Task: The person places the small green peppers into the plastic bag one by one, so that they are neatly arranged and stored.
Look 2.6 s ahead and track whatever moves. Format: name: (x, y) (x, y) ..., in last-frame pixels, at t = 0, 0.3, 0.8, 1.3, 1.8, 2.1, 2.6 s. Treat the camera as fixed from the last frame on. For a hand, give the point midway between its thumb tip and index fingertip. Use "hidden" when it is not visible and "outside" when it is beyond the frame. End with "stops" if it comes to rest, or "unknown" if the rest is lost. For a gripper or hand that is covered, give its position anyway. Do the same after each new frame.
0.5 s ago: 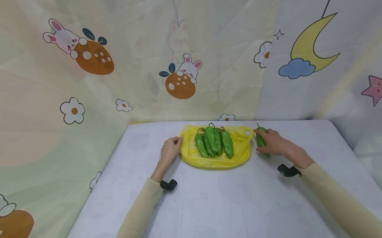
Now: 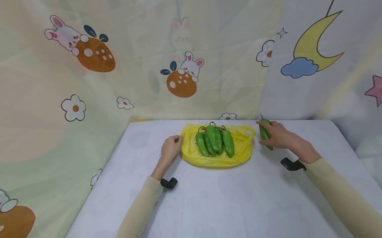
small green pepper: (266, 134) (263, 130) (252, 126) (237, 129) (228, 137) (224, 138) hidden
right hand: (260, 132) (257, 129) (246, 125) (232, 129) (223, 134) (219, 136) unknown

